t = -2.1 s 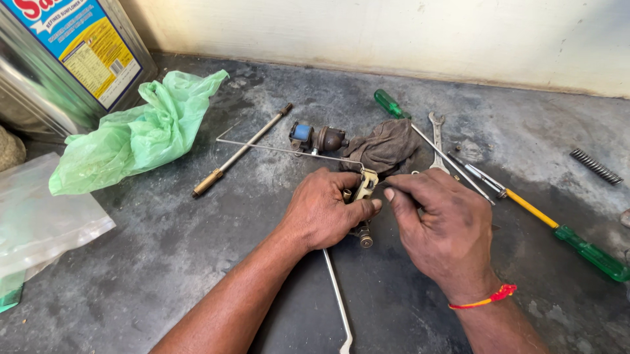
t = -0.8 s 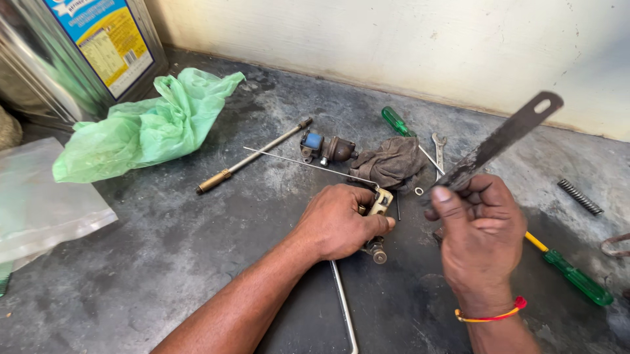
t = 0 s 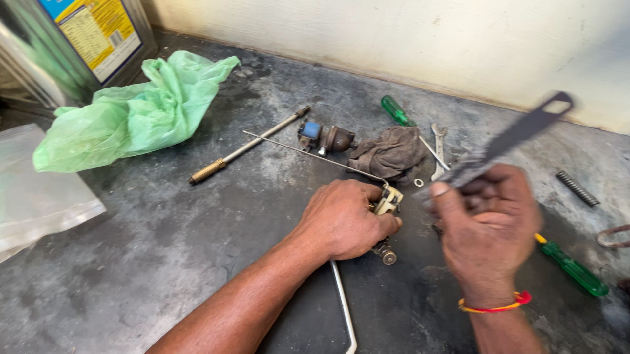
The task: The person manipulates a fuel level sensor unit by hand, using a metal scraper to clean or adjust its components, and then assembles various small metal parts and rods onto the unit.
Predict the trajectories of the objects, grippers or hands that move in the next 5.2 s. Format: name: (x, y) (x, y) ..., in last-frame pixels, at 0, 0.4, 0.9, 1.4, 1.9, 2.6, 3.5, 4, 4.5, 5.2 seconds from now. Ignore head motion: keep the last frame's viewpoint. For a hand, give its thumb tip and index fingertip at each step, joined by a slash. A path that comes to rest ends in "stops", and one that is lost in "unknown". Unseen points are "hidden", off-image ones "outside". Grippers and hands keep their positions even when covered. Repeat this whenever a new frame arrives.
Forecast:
brass sensor unit with bent wire arm: (381, 220) (381, 223) (386, 229) (384, 228) (385, 231) (380, 214) (390, 229) (398, 258) (393, 246) (397, 233)
flat metal scraper blade: (495, 148) (484, 130) (441, 143) (477, 147) (457, 149) (477, 161) (453, 167) hidden hidden hidden
left hand: (396, 223)/(378, 219) (396, 230)/(380, 222) (396, 233)/(380, 226) (395, 235)/(378, 223) (394, 237)/(374, 231) (396, 226)/(376, 212) (396, 249)/(398, 211) (400, 272)/(407, 244) (400, 259)/(399, 239) (407, 249)/(395, 206)
right hand: (440, 184)/(469, 172) (436, 178)/(456, 160) (418, 185)/(436, 169) (434, 178)/(458, 167) (419, 193)/(440, 177) (459, 183)/(476, 162) (440, 192)/(450, 174) (440, 243)/(428, 216) (423, 236)/(414, 225) (427, 221)/(414, 204)

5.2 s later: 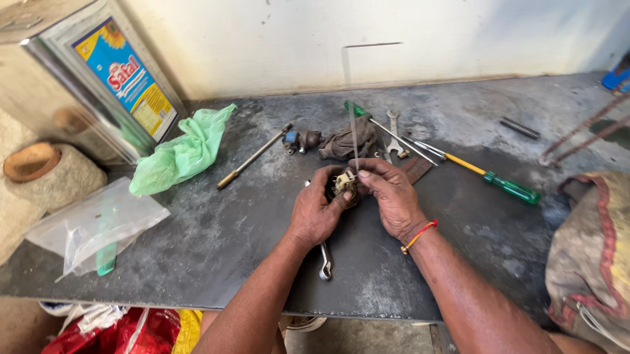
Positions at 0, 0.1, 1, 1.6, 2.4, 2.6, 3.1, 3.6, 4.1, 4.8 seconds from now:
left hand: (349, 193)/(338, 169) (350, 194)/(337, 167) (352, 196)/(348, 173) (352, 196)/(347, 173) (353, 195)/(349, 174) (353, 195)/(347, 174) (354, 197)/(348, 175) (355, 197)/(350, 176) (353, 197)/(348, 174) (354, 196)/(346, 174)

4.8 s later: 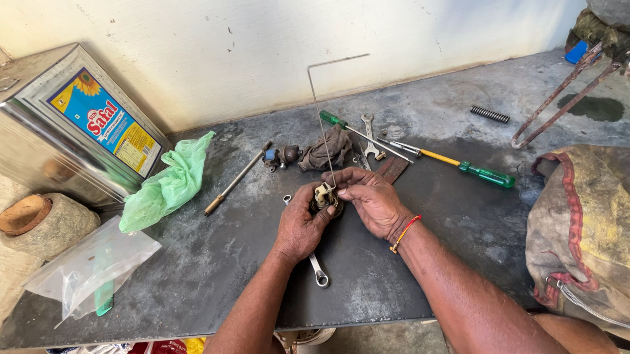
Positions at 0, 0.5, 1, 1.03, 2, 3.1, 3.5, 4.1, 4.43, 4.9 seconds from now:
left hand: (336, 209)/(325, 188) (335, 208)/(324, 185) (334, 208)/(324, 186) (334, 208)/(324, 186) (334, 208)/(324, 186) (337, 208)/(322, 185) (336, 209)/(322, 185) (339, 215)/(302, 176) (333, 210)/(307, 177) (327, 209)/(297, 167)
right hand: (341, 195)/(331, 181) (344, 190)/(334, 167) (343, 193)/(326, 174) (343, 194)/(326, 175) (343, 197)/(329, 173) (343, 195)/(329, 165) (343, 194)/(330, 165) (344, 183)/(337, 161) (341, 187)/(334, 164) (323, 198)/(320, 166)

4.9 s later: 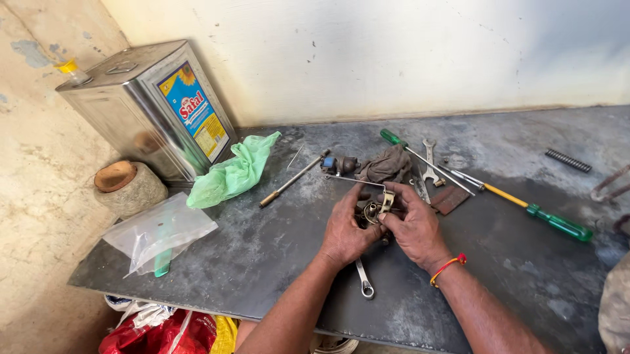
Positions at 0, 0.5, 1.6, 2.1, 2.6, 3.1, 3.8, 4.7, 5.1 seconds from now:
brass sensor unit with bent wire arm: (375, 211) (379, 224) (375, 219) stops
metal rod with brass end: (295, 178) (297, 180) (319, 117) (322, 122) (318, 128) (318, 138) (320, 139) (393, 139) (428, 134)
dirty grey-brown rag: (386, 166) (386, 166) (386, 166) (385, 165) (390, 146) (382, 156) (383, 156) (418, 166) (418, 166)
left hand: (382, 228)/(360, 182) (292, 192)/(284, 176) (332, 142)/(338, 139) (341, 143)/(342, 141) (355, 146)/(349, 146) (356, 149)/(353, 146) (357, 150)/(354, 142) (371, 187)/(373, 179) (364, 184)/(368, 177)
right hand: (381, 216)/(382, 185) (401, 207)/(400, 185) (411, 199)/(412, 181) (390, 174)/(389, 163) (384, 173)/(395, 160) (394, 158)/(406, 152) (394, 166)/(401, 156) (373, 171)/(377, 162) (426, 142)/(429, 132)

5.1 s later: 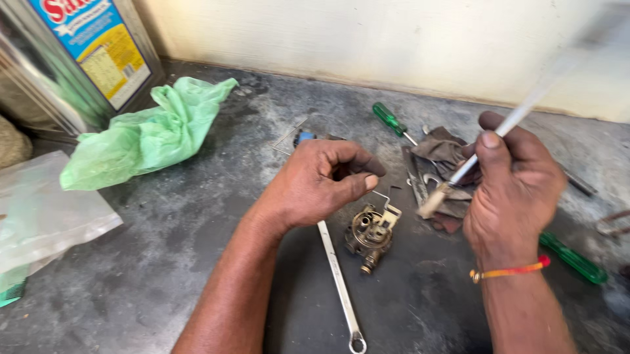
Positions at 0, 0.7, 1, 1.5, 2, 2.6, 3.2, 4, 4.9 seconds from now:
brass sensor unit with bent wire arm: (370, 233) (381, 210) (377, 213) (361, 205) (353, 208) stops
metal rod with brass end: (502, 128) (484, 167) (475, 177) (475, 177) (475, 177) (494, 169) (474, 178) stops
dirty grey-brown rag: (447, 167) (447, 167) (447, 167) (447, 167) (483, 175) (479, 177) (478, 163) (501, 163) (501, 163)
short steel stem with round head: hidden hidden hidden hidden hidden hidden (511, 126) (428, 157) (390, 164)
left hand: (377, 186)/(381, 175) (386, 226)/(381, 208) (373, 214)/(383, 191) (362, 203)/(367, 180) (373, 171)/(347, 170) (355, 146)/(347, 148) (356, 141)/(353, 142) (395, 185)/(394, 164) (395, 182)/(394, 149)
right hand: (479, 136)/(482, 120) (471, 168)/(487, 161) (474, 166)/(495, 154) (514, 172)/(506, 164) (481, 161)/(479, 155) (495, 152)/(498, 151) (508, 137)/(512, 127) (450, 155)/(447, 145) (417, 172)/(408, 165)

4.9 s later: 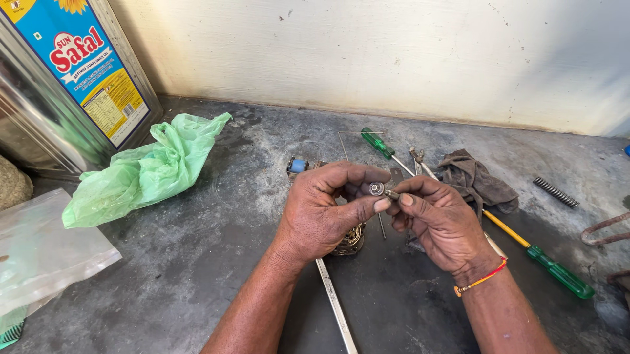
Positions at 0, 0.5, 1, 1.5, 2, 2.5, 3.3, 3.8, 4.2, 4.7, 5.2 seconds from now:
flat metal scraper blade: (422, 199) (422, 199) (422, 199) (422, 199) (422, 199) (511, 181) (526, 158) (593, 150) (574, 159) (552, 161) (557, 160)
short steel stem with round head: (382, 191) (384, 196) (383, 192) (402, 210) (454, 223) (450, 214) (406, 204) (402, 208) (405, 213) (400, 211) (399, 210)
left hand: (386, 209)/(383, 178) (388, 209)/(387, 183) (386, 205)/(382, 184) (409, 217)/(406, 210) (458, 239)/(445, 221) (456, 225)/(455, 214) (417, 209)/(428, 181) (419, 209)/(435, 191) (428, 209)/(443, 203) (421, 211)/(437, 202) (422, 209)/(438, 201)
right hand: (408, 197)/(400, 190) (388, 213)/(395, 201) (388, 216)/(380, 204) (433, 189)/(435, 184) (426, 219)/(430, 203) (439, 184)/(442, 179) (447, 172)/(470, 158) (435, 189)/(467, 170) (432, 191)/(462, 167) stops

